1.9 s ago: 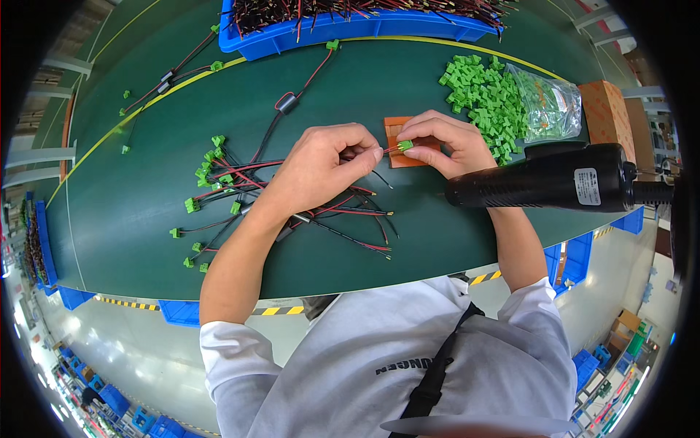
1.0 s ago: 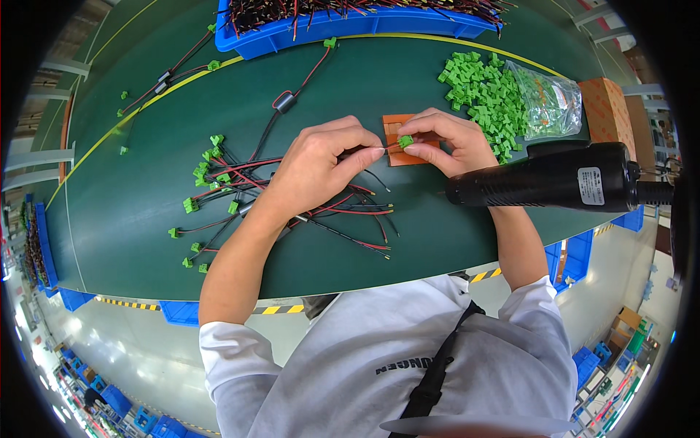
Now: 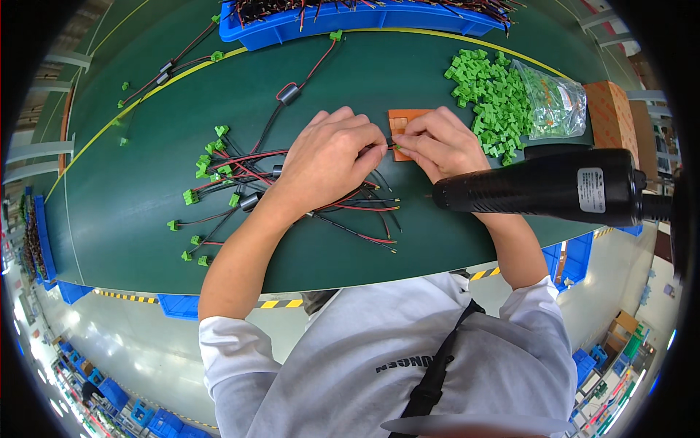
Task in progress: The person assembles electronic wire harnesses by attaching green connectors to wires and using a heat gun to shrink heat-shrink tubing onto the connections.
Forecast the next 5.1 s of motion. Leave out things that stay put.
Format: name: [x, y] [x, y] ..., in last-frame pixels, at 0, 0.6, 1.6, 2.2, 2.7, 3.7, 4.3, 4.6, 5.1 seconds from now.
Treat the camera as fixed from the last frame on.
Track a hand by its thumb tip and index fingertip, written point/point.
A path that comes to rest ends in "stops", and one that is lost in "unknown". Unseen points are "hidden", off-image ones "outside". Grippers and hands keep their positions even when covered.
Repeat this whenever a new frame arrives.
black electric screwdriver: [545, 186] [541, 132] [507, 103] [508, 102] [488, 90] [543, 150] stops
green terminal connector: [398, 146] [403, 144] [404, 144] [403, 146] [394, 146] [349, 61] [357, 73] stops
green terminal connector: hidden hidden hidden hidden hidden hidden [430, 114] [407, 134] [408, 136]
red-black wire harness with ferrite core: [279, 171] [282, 170] [282, 170] [281, 170] [276, 170] hidden [270, 109] stops
red-black wire harness with ferrite core: hidden hidden hidden hidden hidden [331, 168] [333, 172] [336, 175] [345, 144]
left hand: [378, 151]/[372, 149] [380, 146]/[374, 145] [381, 146]/[375, 145] [381, 147]/[374, 146] [378, 147]/[370, 147] [321, 91]/[325, 78] [360, 153]/[362, 145] [364, 150]/[363, 146] [374, 151]/[368, 148]
right hand: [406, 155]/[400, 139] [535, 138]/[544, 57] [460, 80]/[462, 73] [469, 75]/[466, 57] [434, 74]/[439, 68] [459, 101]/[465, 94] [428, 123]/[413, 105] [409, 143]/[402, 134] [406, 146]/[400, 131]

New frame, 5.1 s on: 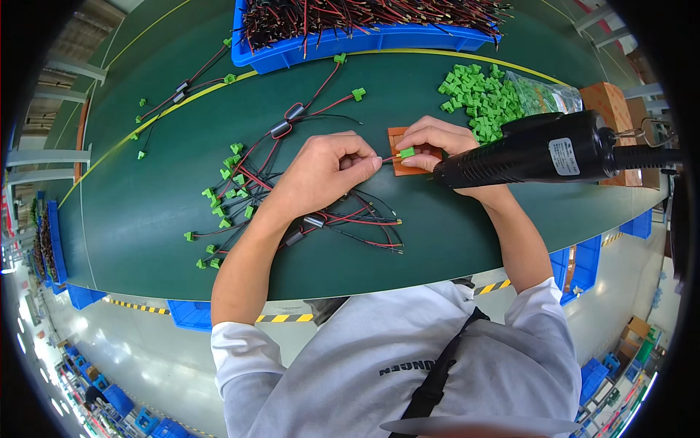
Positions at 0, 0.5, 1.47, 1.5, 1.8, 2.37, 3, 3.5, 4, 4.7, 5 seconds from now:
black electric screwdriver: [530, 151] [530, 151] [530, 151] [530, 151] [530, 151] [530, 151] [525, 131] [496, 115] [489, 116] [485, 109] [484, 102]
red-black wire harness with ferrite core: [350, 161] [351, 163] [350, 162] [350, 162] [353, 165] [363, 162] [390, 161] stops
right hand: [406, 161]/[400, 148] [407, 161]/[402, 148] [408, 161]/[394, 145] [408, 162]/[394, 145] [407, 164]/[395, 149] [408, 168]/[410, 156] [469, 119]/[497, 60] [447, 103]/[457, 77] [431, 105]/[447, 88] [439, 98]/[449, 71] [420, 99]/[430, 91]

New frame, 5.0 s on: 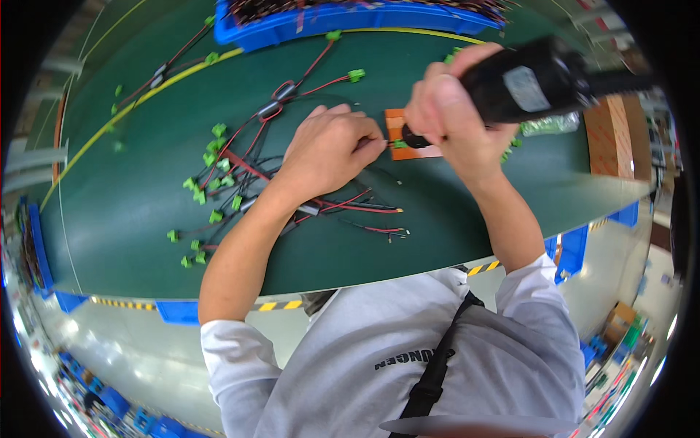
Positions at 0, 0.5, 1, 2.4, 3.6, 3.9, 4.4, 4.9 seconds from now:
black electric screwdriver: [498, 90] [508, 65] [556, 170] stops
green terminal connector: [399, 145] [394, 134] [365, 99] stops
green terminal connector: hidden hidden hidden [418, 116] [406, 131] stops
red-black wire harness with ferrite core: [388, 143] [334, 136] [295, 104] [276, 128] stops
red-black wire harness with ferrite core: hidden [336, 175] [336, 175] [343, 148] [341, 141] [341, 140] [346, 143] [346, 144]
left hand: [376, 145]/[369, 146] [368, 144]/[362, 144] [323, 97]/[320, 85] [379, 147]/[374, 153] [378, 142]/[370, 145] [377, 140]/[372, 143] [377, 141]/[373, 149] [377, 144]/[369, 148]
right hand: [430, 83]/[441, 75] [580, 95]/[476, 7] [471, 146]/[475, 134] [413, 120]/[404, 116] [411, 136]/[400, 123] stops

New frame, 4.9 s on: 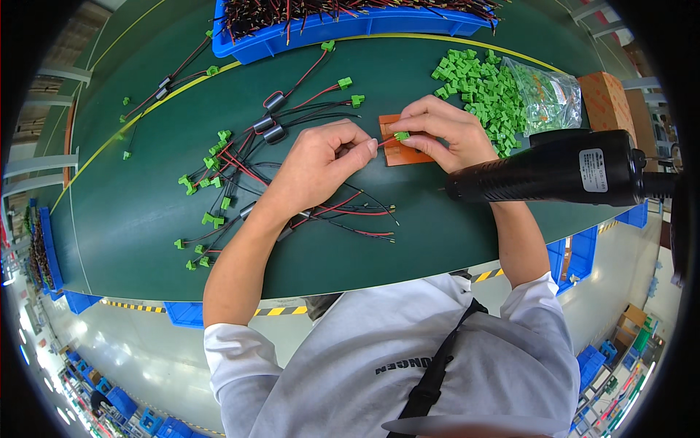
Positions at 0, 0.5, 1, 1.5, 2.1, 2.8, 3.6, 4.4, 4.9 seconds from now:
black electric screwdriver: [552, 171] [552, 171] [552, 171] [517, 122] [487, 110] [489, 107] [476, 86] [551, 167] [551, 167]
green terminal connector: [401, 136] [389, 151] [394, 150] [395, 150] [396, 149] [396, 151] [392, 151] [375, 97] [375, 97]
red-black wire harness with ferrite core: [343, 149] [346, 154] [381, 151] [387, 150] [388, 150] [388, 150] [355, 151] [303, 114] [295, 140]
left hand: [373, 149]/[366, 152] [368, 154]/[364, 149] [370, 151]/[364, 149] [374, 153]/[367, 151] [375, 150]/[366, 152] [377, 149]/[368, 152] [376, 153]/[370, 153] [323, 107]/[326, 95] [315, 230]/[321, 198]
right hand: [409, 142]/[396, 127] [396, 157]/[394, 142] [516, 113]/[485, 48] [483, 105]/[489, 65] [445, 96]/[455, 68] [481, 86]/[458, 48] [410, 83]/[424, 64] [471, 136]/[471, 119] [497, 90]/[495, 76]

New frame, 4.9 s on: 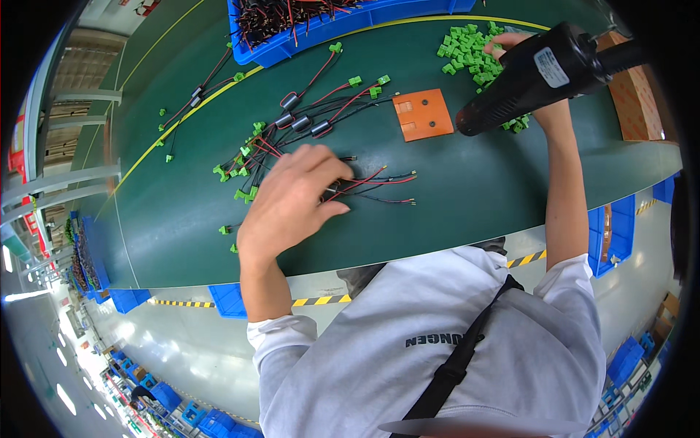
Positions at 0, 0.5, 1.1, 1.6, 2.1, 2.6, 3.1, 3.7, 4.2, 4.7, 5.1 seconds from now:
green terminal connector: hidden [449, 56] [433, 96] [426, 108] [427, 94] [423, 103] [417, 118] [412, 122] stops
red-black wire harness with ferrite core: [331, 189] [328, 187] [345, 149] [372, 136] [373, 145] [369, 137] [366, 138] [359, 134] [363, 135] [365, 134] [372, 136]
left hand: [343, 204]/[345, 174] [319, 209]/[321, 191] [345, 151]/[359, 135] [393, 137]/[389, 129] [390, 146]/[394, 133] [390, 138]/[390, 129] [393, 141]/[393, 136] [391, 135]/[391, 137] [394, 135]/[388, 141] [395, 136]/[391, 141] [398, 132]/[392, 131]
right hand: [504, 60]/[501, 47] [451, 62]/[446, 52] [430, 108]/[416, 91] [422, 123]/[413, 110] [427, 105]/[418, 88] [423, 112]/[414, 99] [419, 122]/[409, 110] [418, 127]/[408, 112] [417, 131]/[410, 113] stops

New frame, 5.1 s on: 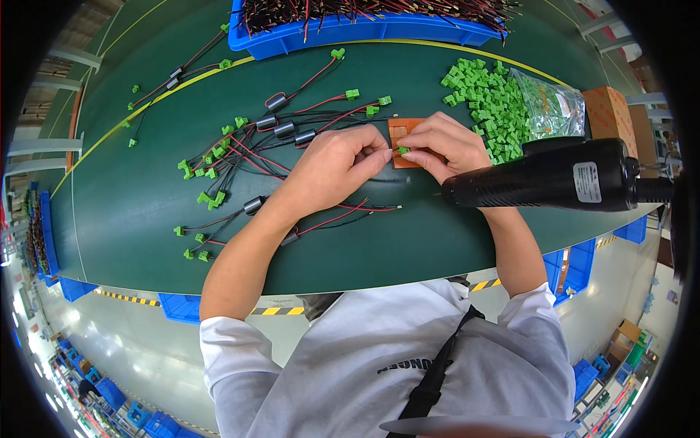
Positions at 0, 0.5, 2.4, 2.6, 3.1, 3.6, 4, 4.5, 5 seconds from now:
black electric screwdriver: [547, 177] [547, 177] [494, 108] [493, 104] [502, 106] [479, 81] [509, 85] [540, 93] [540, 93]
green terminal connector: [402, 151] [399, 156] [404, 151] [403, 151] [403, 152] [399, 153] [396, 153] [369, 108] [370, 108]
red-black wire harness with ferrite core: [361, 157] [367, 157] [393, 152] [394, 152] [392, 152] [364, 151] [357, 152] [327, 127] [317, 134]
left hand: [388, 157]/[381, 155] [384, 156]/[376, 153] [387, 149]/[379, 149] [388, 150]/[379, 148] [385, 151]/[377, 149] [381, 155]/[376, 151] [376, 154]/[371, 148] [347, 119]/[343, 115] [315, 189]/[319, 178]
right hand: [409, 159]/[407, 144] [406, 161]/[406, 147] [440, 94]/[448, 77] [430, 90]/[445, 79] [445, 89]/[460, 60] [394, 100]/[413, 67] [501, 101]/[463, 54] [477, 130]/[484, 119] [484, 117]/[485, 103]

